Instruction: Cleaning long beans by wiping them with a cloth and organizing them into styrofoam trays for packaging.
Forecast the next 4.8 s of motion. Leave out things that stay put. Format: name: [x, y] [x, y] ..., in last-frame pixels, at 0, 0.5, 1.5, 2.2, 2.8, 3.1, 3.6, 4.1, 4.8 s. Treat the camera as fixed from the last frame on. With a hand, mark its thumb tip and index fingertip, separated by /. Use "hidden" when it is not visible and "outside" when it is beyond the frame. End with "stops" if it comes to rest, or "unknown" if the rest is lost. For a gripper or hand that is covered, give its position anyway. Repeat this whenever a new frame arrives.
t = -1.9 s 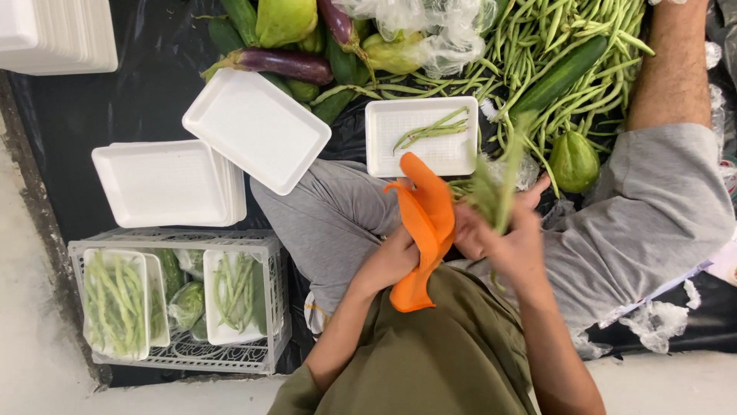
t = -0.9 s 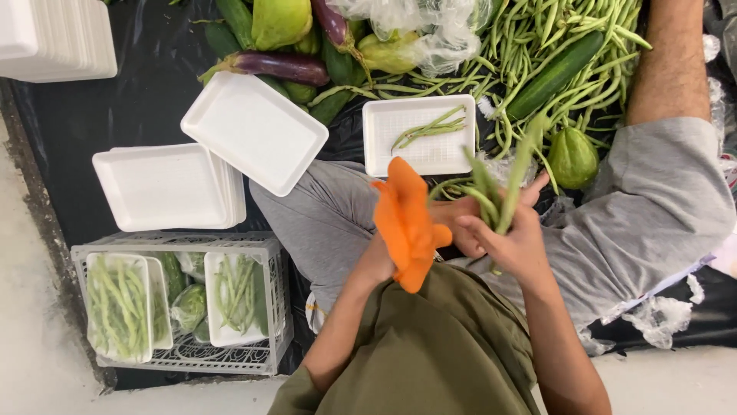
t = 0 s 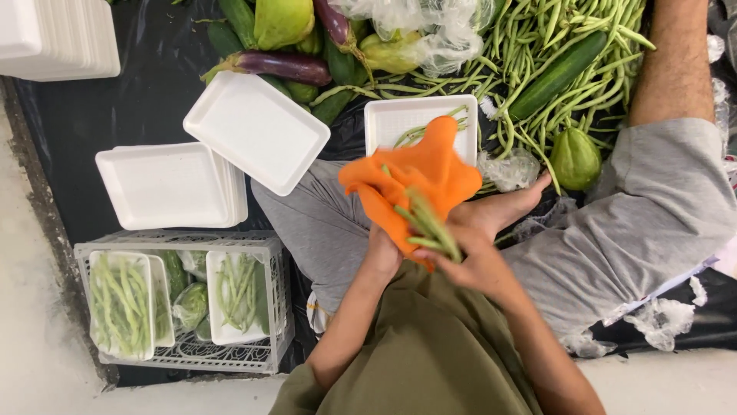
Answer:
orange cloth: [409, 184] [418, 217] [415, 185] [430, 226] [407, 192] [404, 187] [410, 227] [417, 232] [408, 255]
bunch of long beans: [427, 224] [480, 191] [432, 242] [496, 193] [469, 219] [489, 221] [464, 201] [533, 164] [463, 149]
single long bean: hidden hidden hidden hidden hidden hidden hidden [451, 173] [405, 127]
left hand: [381, 258]/[387, 243] [383, 257]/[389, 243] [380, 254]/[386, 243] [382, 253]/[388, 242] [380, 250]/[386, 240] [379, 253]/[385, 244] [402, 257]/[409, 248] [398, 260]/[406, 245] [413, 167]/[406, 154]
right hand: [415, 255]/[423, 251] [440, 217]/[448, 215] [430, 260]/[429, 250] [447, 213]/[462, 211] [437, 237]/[452, 220] [458, 246]/[462, 244] [432, 224]/[439, 213] [495, 166]/[501, 161] [439, 164]/[446, 159]

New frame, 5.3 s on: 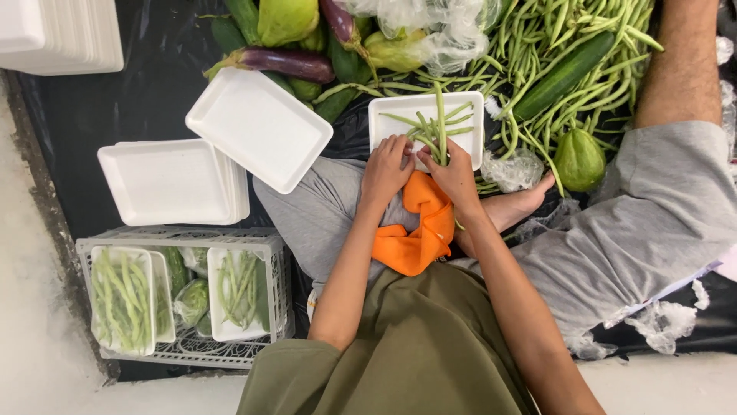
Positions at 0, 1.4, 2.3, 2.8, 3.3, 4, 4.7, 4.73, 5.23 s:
orange cloth: [420, 229] [420, 229] [420, 229] [420, 229] [420, 229] [440, 227] [466, 254] [469, 249] [449, 248]
bunch of long beans: [438, 138] [438, 208] [454, 190] [502, 183] [497, 187] [580, 190] [487, 162] [492, 162] [491, 154]
single long bean: hidden [421, 189] [437, 180] [433, 195] [453, 231] [504, 176] hidden hidden hidden
left hand: [412, 156]/[409, 150] [421, 176]/[443, 171] [436, 184]/[438, 192] [425, 181]/[428, 184] [460, 210]/[456, 216] [441, 233]/[427, 222] [434, 216]/[440, 186] [432, 217]/[441, 188] [416, 225]/[450, 213]
right hand: [418, 155]/[424, 154] [448, 194]/[423, 198] [454, 199]/[435, 198] [496, 183]/[484, 193] [475, 195]/[476, 200] [544, 182]/[543, 178] [466, 222]/[474, 212] [463, 223]/[471, 212] [458, 232]/[468, 225]

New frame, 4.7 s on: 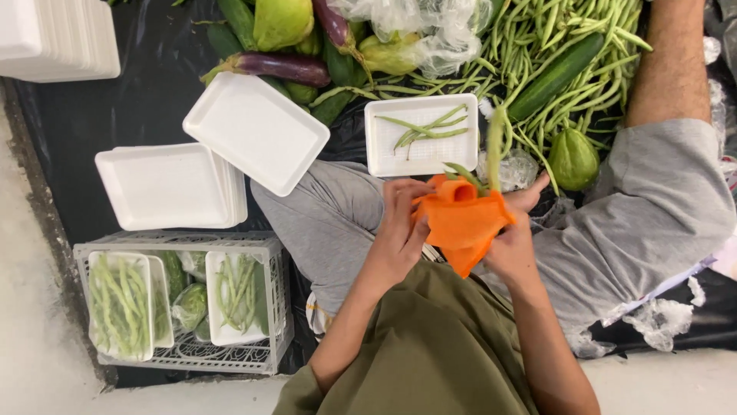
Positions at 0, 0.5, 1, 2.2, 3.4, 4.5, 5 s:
orange cloth: [463, 219] [449, 236] [450, 255] [404, 218] [414, 240] [437, 235] [426, 236]
bunch of long beans: [488, 164] [487, 156] [661, 170] [457, 219] [656, 186] [505, 193] [574, 177]
single long bean: hidden hidden [552, 174] [393, 179] [536, 139] [469, 199] [485, 204]
left hand: [431, 216]/[439, 188] [415, 226]/[448, 214] [399, 247]/[428, 243] [423, 230]/[392, 183] [364, 220]/[389, 216] [426, 205]/[435, 203] [448, 219]/[448, 232]
right hand: [462, 224]/[469, 213] [456, 233]/[466, 226] [611, 159]/[626, 151] [421, 239]/[430, 239] [594, 174]/[621, 193] [466, 210]/[471, 219] [528, 177]/[520, 182]

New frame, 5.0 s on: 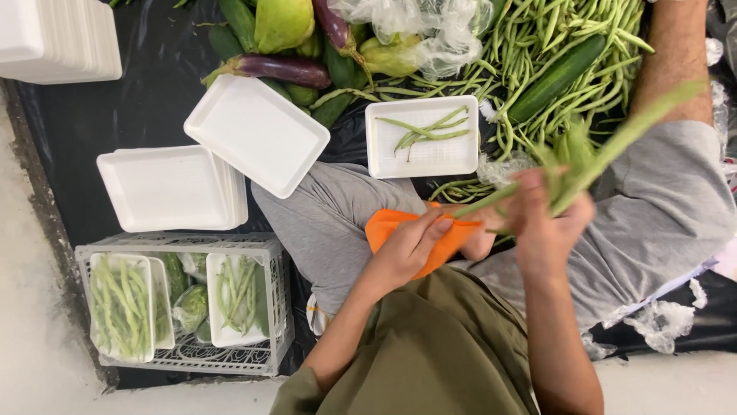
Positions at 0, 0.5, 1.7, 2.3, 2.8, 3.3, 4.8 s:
orange cloth: [424, 237] [426, 204] [450, 241] [410, 204] [453, 233] [445, 244] [444, 232]
bunch of long beans: [572, 175] [575, 181] [513, 182] [511, 196] [498, 191] [647, 171] [533, 181]
single long bean: [484, 203] hidden hidden hidden hidden [548, 160] hidden
left hand: [447, 218]/[447, 231] [373, 193]/[391, 173] [439, 223]/[461, 230] [438, 231]/[438, 230] [454, 220]/[456, 225] [439, 245]/[447, 242] [434, 237]/[446, 227]
right hand: [526, 176]/[518, 181] [528, 190]/[526, 184] [469, 193]/[481, 190] [466, 211]/[487, 198] [460, 214]/[466, 202] [580, 172]/[602, 153] [496, 187]/[500, 185]

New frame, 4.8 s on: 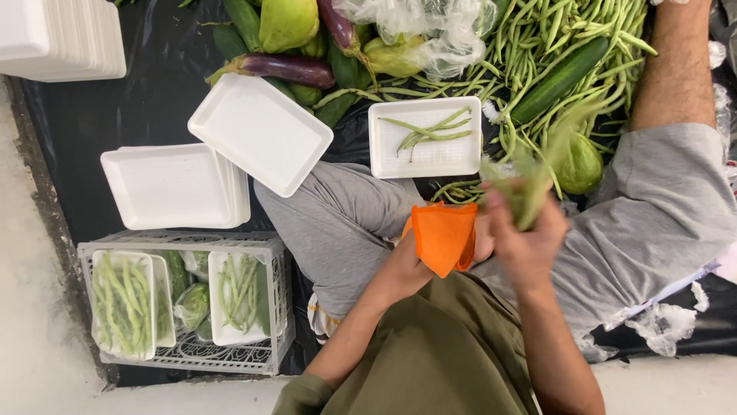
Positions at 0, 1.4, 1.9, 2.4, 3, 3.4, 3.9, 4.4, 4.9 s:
orange cloth: [443, 235] [429, 223] [432, 236] [433, 214] [427, 218] [447, 213] [438, 215] [429, 247] [433, 244]
bunch of long beans: [533, 184] [491, 196] [482, 208] [472, 197] [458, 194] [480, 190] [493, 181] [574, 148] [520, 170]
single long bean: hidden hidden hidden hidden hidden hidden hidden [502, 207] [431, 178]
left hand: [434, 239]/[445, 229] [429, 208]/[447, 195] [417, 201]/[438, 188] [419, 197]/[443, 183] [424, 205]/[443, 183] [447, 206]/[449, 180] [432, 221]/[442, 215] [440, 272]/[444, 258] [386, 175]/[403, 170]
right hand: [496, 190]/[500, 188] [445, 224]/[460, 215] [451, 238]/[459, 232] [438, 220]/[447, 209] [440, 220]/[445, 199] [438, 217]/[458, 191] [464, 204]/[474, 188] [526, 153]/[533, 149] [481, 180]/[486, 176]

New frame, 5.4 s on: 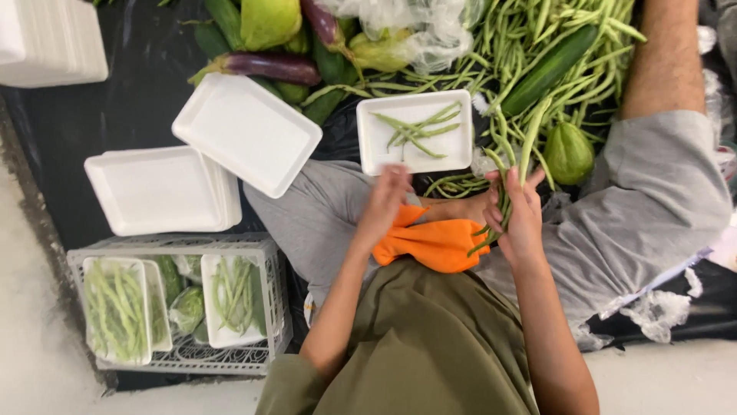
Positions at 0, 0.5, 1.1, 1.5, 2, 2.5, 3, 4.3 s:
orange cloth: [428, 241] [404, 229] [428, 183] [425, 186] [422, 202] [440, 197] [415, 192] [443, 210]
bunch of long beans: [512, 171] [476, 190] [484, 183] [467, 180] [535, 156] [487, 176] [568, 185] [623, 185]
left hand: [404, 179]/[402, 172] [434, 258]/[438, 239] [432, 200]/[433, 179] [441, 213]/[441, 193] [420, 194]/[418, 193] [446, 208]/[440, 205] [378, 194]/[408, 169] [409, 202]/[415, 197]
right hand: [515, 172]/[488, 177] [480, 179]/[457, 173] [470, 182]/[465, 171] [445, 187]/[440, 167] [510, 163]/[497, 161] [459, 193]/[466, 197] [499, 196]/[521, 191] [575, 172]/[597, 174]

